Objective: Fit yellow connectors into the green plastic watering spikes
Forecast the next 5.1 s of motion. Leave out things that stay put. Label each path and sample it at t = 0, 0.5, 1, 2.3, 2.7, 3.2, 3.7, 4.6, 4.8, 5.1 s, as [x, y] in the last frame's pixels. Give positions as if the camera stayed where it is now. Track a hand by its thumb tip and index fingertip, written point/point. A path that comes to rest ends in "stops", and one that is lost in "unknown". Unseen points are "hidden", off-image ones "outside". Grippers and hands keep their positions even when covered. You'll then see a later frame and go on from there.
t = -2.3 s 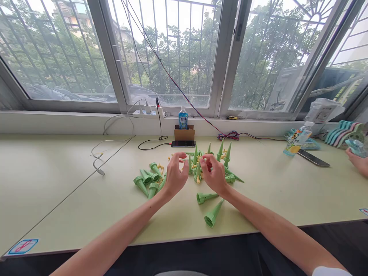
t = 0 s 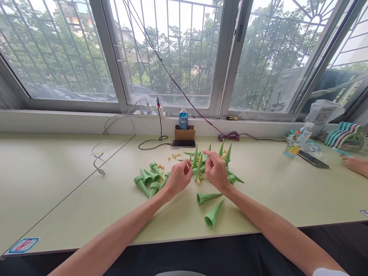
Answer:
green plastic watering spike: [183, 161] [183, 161] [183, 161] [185, 160] [178, 155] [185, 153] hidden hidden hidden hidden
left hand: [191, 169]/[191, 170] [190, 170]/[191, 171] [191, 169]/[192, 170] [182, 161]/[179, 162] [174, 154]/[172, 155] [187, 155]/[185, 157] [191, 148]/[186, 156] [176, 161]/[165, 169] [176, 161]/[165, 170] [179, 163]/[167, 171]
right hand: [209, 158]/[202, 153] [210, 160]/[201, 153] [210, 159]/[204, 153] [211, 162]/[207, 163] [210, 164]/[205, 166] [216, 159]/[211, 161] [229, 152]/[225, 151] [221, 155]/[219, 157] [216, 161]/[221, 168] [216, 170]/[220, 177]

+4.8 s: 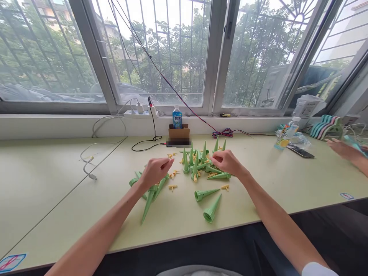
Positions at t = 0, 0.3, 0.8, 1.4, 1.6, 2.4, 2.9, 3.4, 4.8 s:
green plastic watering spike: hidden [210, 168] [210, 167] [210, 169] [211, 169] [192, 161] [176, 157] [171, 156] [172, 160]
yellow T-shaped connector: [173, 187] [173, 187] [173, 187] [173, 187] [173, 187] [173, 187] [173, 187] [171, 188] [176, 167]
left hand: [173, 161]/[161, 171] [175, 163]/[163, 172] [176, 164]/[164, 173] [177, 164]/[165, 173] [177, 165]/[165, 173] [172, 159]/[177, 169] [179, 162]/[176, 168] [175, 159]/[172, 164] [175, 158]/[169, 168]
right hand: [212, 158]/[217, 165] [212, 168]/[216, 173] [217, 170]/[215, 170] [219, 171]/[214, 170] [218, 172]/[215, 171] [200, 157]/[191, 155] [184, 163]/[175, 152] [174, 189]/[171, 188] [178, 168]/[176, 169]

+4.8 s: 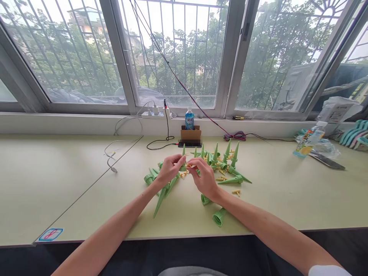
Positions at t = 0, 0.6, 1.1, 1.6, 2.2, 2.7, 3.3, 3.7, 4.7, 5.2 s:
green plastic watering spike: [183, 159] [184, 159] [184, 159] [187, 159] [185, 158] [185, 159] [186, 159] [187, 160] [187, 165] [188, 167]
left hand: [186, 157]/[180, 167] [187, 158]/[181, 167] [187, 160]/[180, 168] [189, 163]/[181, 169] [186, 160]/[179, 167] [186, 161]/[179, 168] [187, 163]/[184, 167] [189, 165]/[190, 163] [188, 158]/[187, 158] [190, 164]/[190, 159]
right hand: [190, 167]/[187, 168] [190, 167]/[187, 169] [191, 165]/[188, 167] [193, 163]/[192, 164] [190, 167]/[188, 162] [190, 167]/[188, 164] [191, 165]/[193, 174] [193, 163]/[193, 172] [193, 164]/[193, 171] [195, 162]/[196, 170]

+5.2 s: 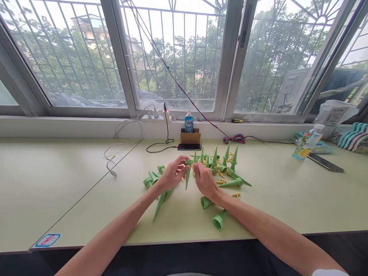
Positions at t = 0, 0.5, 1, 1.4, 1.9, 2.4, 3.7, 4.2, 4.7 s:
left hand: [190, 166]/[190, 162] [190, 167]/[191, 161] [190, 168]/[191, 161] [190, 168]/[191, 161] [189, 165]/[191, 163] [186, 159]/[190, 164] [191, 168]/[190, 160] stops

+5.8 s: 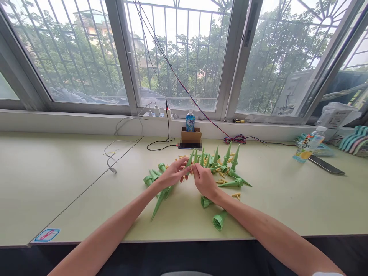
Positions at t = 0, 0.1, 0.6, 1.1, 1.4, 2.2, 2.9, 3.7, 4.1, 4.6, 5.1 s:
green plastic watering spike: [190, 161] [190, 161] [189, 162] [187, 164] [186, 165] [186, 165] [186, 166] [187, 167] stops
left hand: [193, 167]/[193, 167] [193, 167]/[193, 167] [192, 165]/[192, 165] [186, 156]/[187, 167] [187, 158]/[186, 170] [188, 158]/[183, 169] [188, 159]/[188, 168] stops

